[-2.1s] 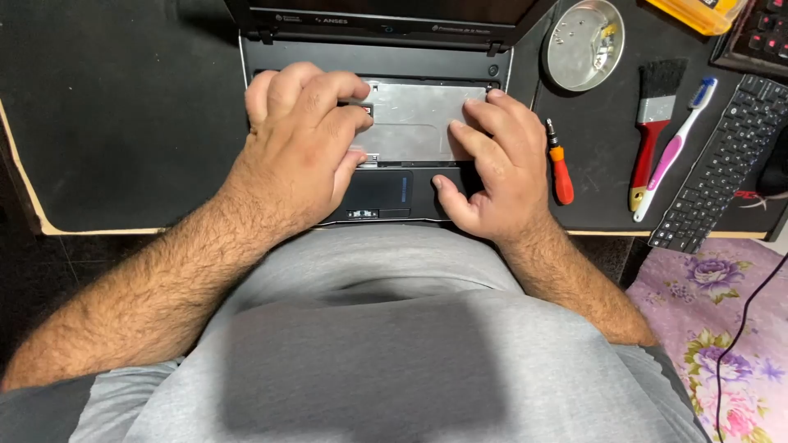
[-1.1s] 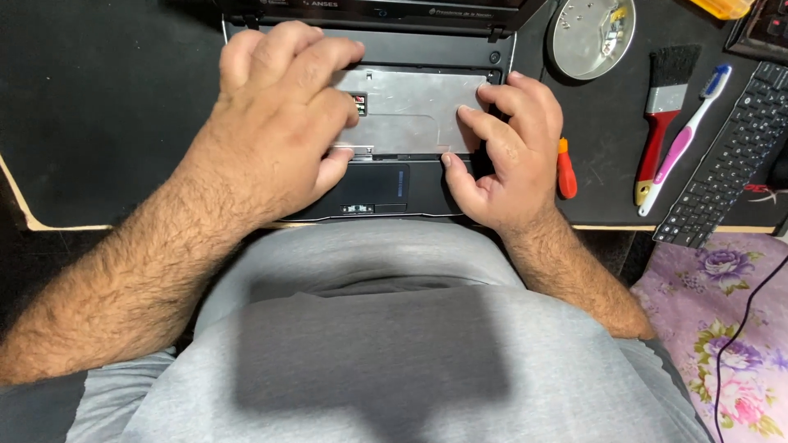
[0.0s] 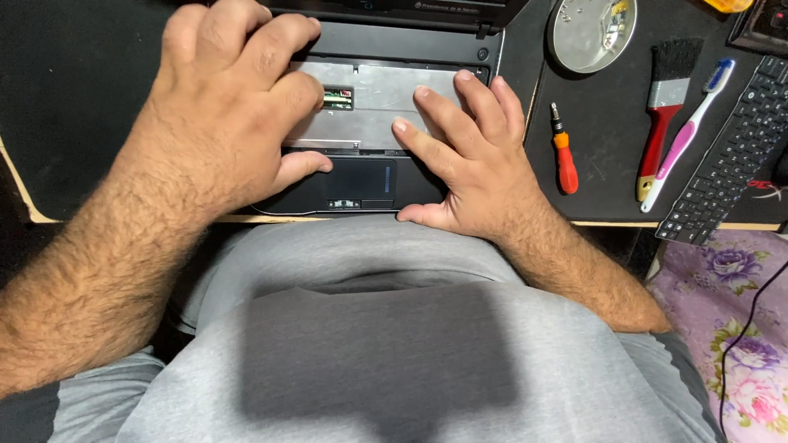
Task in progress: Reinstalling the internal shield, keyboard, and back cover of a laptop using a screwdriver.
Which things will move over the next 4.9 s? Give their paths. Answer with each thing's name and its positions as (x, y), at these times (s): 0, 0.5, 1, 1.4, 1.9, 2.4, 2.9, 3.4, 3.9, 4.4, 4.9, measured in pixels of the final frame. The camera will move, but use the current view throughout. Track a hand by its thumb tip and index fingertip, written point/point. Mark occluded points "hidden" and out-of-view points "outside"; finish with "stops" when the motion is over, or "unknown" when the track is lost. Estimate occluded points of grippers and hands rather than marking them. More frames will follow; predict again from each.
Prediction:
left hand: (322, 178)/(305, 92) (266, 132)/(190, 63) (278, 147)/(262, 117) (284, 139)/(265, 103) (302, 171)/(307, 126) (317, 154)/(323, 114) (340, 182)/(313, 111) (329, 138)/(309, 106) (331, 150)/(308, 119) (345, 144)/(332, 106) (345, 146)/(350, 116)
right hand: (404, 224)/(398, 124) (401, 224)/(399, 129) (400, 202)/(410, 137) (359, 201)/(350, 124) (350, 195)/(360, 127) (413, 168)/(435, 173) (465, 139)/(469, 147) (511, 108)/(511, 103) (490, 114)/(483, 113) (468, 120)/(472, 121) (475, 116)/(477, 117)

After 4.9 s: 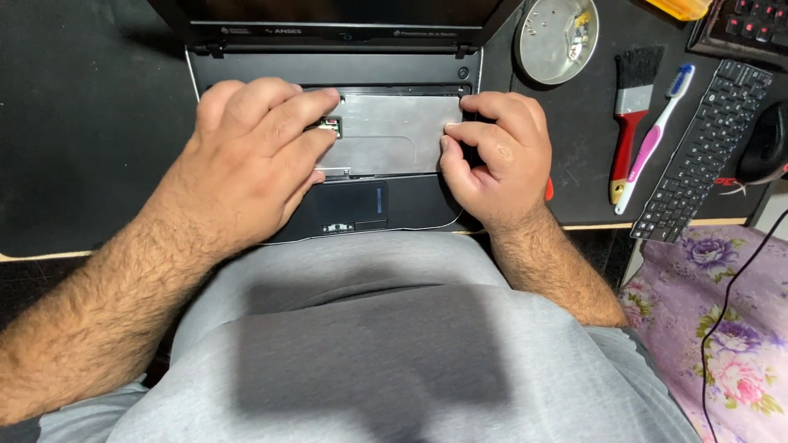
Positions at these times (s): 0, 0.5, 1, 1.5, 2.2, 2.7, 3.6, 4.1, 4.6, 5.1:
left hand: (321, 167)/(324, 138) (318, 171)/(296, 140) (331, 217)/(332, 153) (323, 244)/(335, 157) (323, 249)/(317, 161) (314, 154)/(312, 168) (309, 185)/(283, 155) (264, 166)/(237, 144) (287, 216)/(232, 164) (281, 215)/(232, 197)
right hand: (449, 132)/(451, 132) (444, 135)/(443, 130) (397, 166)/(404, 130) (352, 200)/(366, 144) (346, 223)/(335, 151) (334, 199)/(345, 130) (349, 155)/(346, 132) (338, 167)/(341, 147) (328, 232)/(325, 145) (311, 186)/(333, 133)

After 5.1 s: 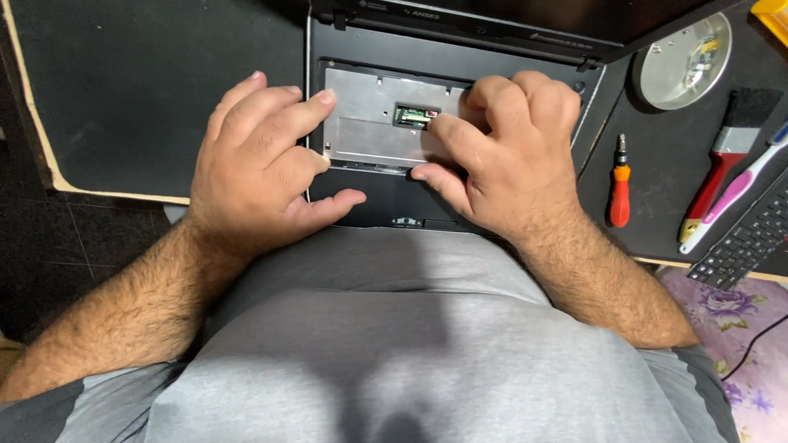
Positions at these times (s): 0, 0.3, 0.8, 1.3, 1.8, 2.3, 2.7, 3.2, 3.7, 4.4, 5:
silver metal shield plate: (443, 128) (441, 125) (445, 126) (444, 128) (444, 128) (446, 132) (447, 131) (456, 125) stops
left hand: (369, 196)/(318, 167) (358, 196)/(319, 150) (369, 189)/(317, 165) (373, 204)/(353, 164) (385, 189)/(376, 127) (386, 134)/(399, 129) (409, 138)/(436, 129) (423, 69)/(411, 102) (421, 79)/(430, 100) (438, 98)/(453, 107) (452, 89)/(451, 104)
right hand: (417, 174)/(441, 121) (423, 155)/(436, 129) (425, 159)/(436, 130) (429, 157)/(434, 126) (427, 159)/(434, 129) (434, 152)/(448, 134) (526, 144)/(543, 123) (528, 156)/(552, 121) (533, 151)/(559, 120) (544, 158)/(562, 154) (541, 162)/(573, 150)

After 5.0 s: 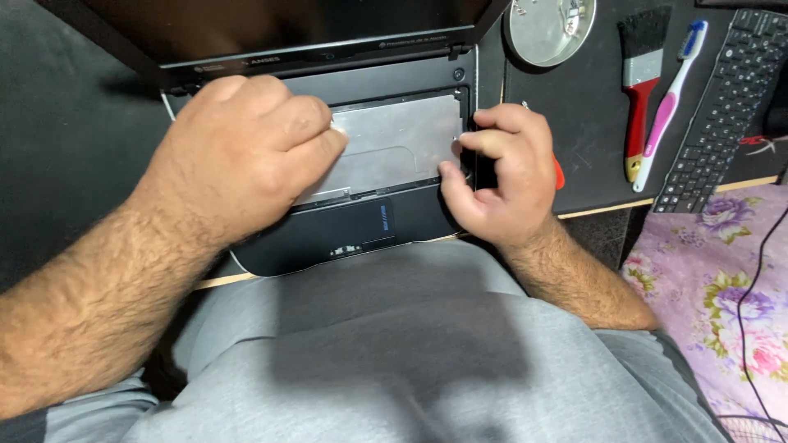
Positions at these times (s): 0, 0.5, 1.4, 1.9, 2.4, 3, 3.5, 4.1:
left hand: (322, 122)/(326, 137) (308, 116)/(317, 137) (325, 139)/(309, 148) (319, 166)/(277, 164) (327, 164)/(309, 143) (331, 164)/(327, 151) (324, 192)/(337, 157) (317, 193)/(331, 160)
right hand: (446, 158)/(467, 139) (464, 159)/(468, 153) (465, 163)/(467, 167) (461, 160)/(460, 154) (452, 167)/(454, 159) (455, 164)/(457, 156) (457, 167)/(463, 155) (479, 158)/(468, 155)

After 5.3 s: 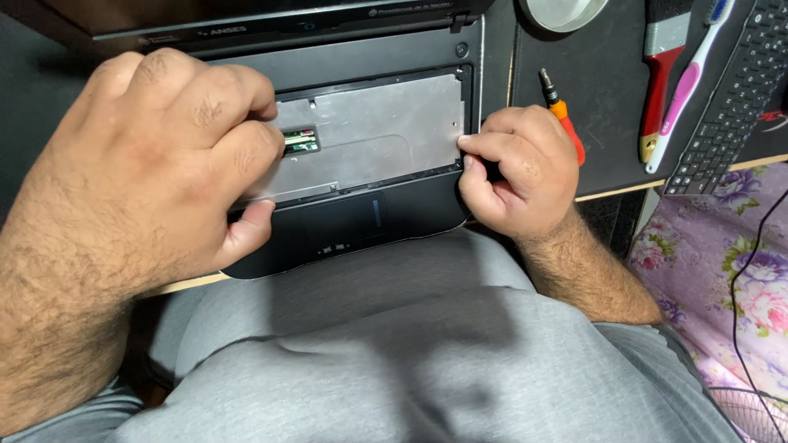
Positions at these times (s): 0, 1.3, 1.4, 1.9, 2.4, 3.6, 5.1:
silver metal shield plate: (327, 141) (349, 202) (368, 201) (358, 218) (386, 231) (390, 184) (315, 186)
left hand: (257, 187)/(257, 141) (194, 206)/(202, 211) (207, 205)/(193, 214) (178, 240)/(166, 211) (134, 290)/(132, 322) (171, 218)/(184, 212) (137, 206)/(139, 222)
right hand: (474, 149)/(464, 143) (527, 187)/(535, 171) (538, 174)/(551, 163) (534, 230)/(542, 228) (561, 227)/(591, 242) (581, 181)/(574, 177) (495, 165)/(498, 157)

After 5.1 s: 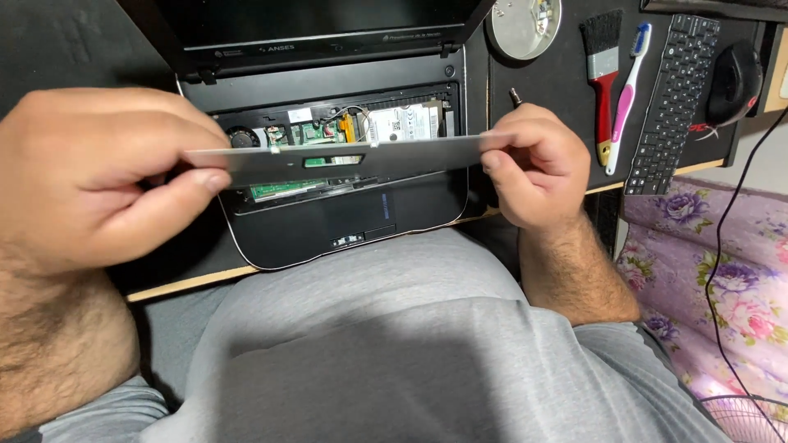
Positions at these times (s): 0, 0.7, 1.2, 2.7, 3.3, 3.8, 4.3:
silver metal shield plate: (351, 160) (342, 148) (344, 143) (349, 142) (349, 139) (345, 138) (342, 138)
left hand: (225, 162)/(220, 180) (246, 175)/(230, 114) (254, 200)/(239, 136) (312, 179)/(332, 144) (323, 172)/(340, 141) (315, 185)/(331, 143) (309, 180)/(329, 144)
right hand: (487, 149)/(488, 144) (451, 129)/(459, 108) (438, 147)/(444, 132) (426, 164)/(440, 109) (433, 161)/(440, 108) (427, 162)/(434, 116) (344, 176)/(340, 110)

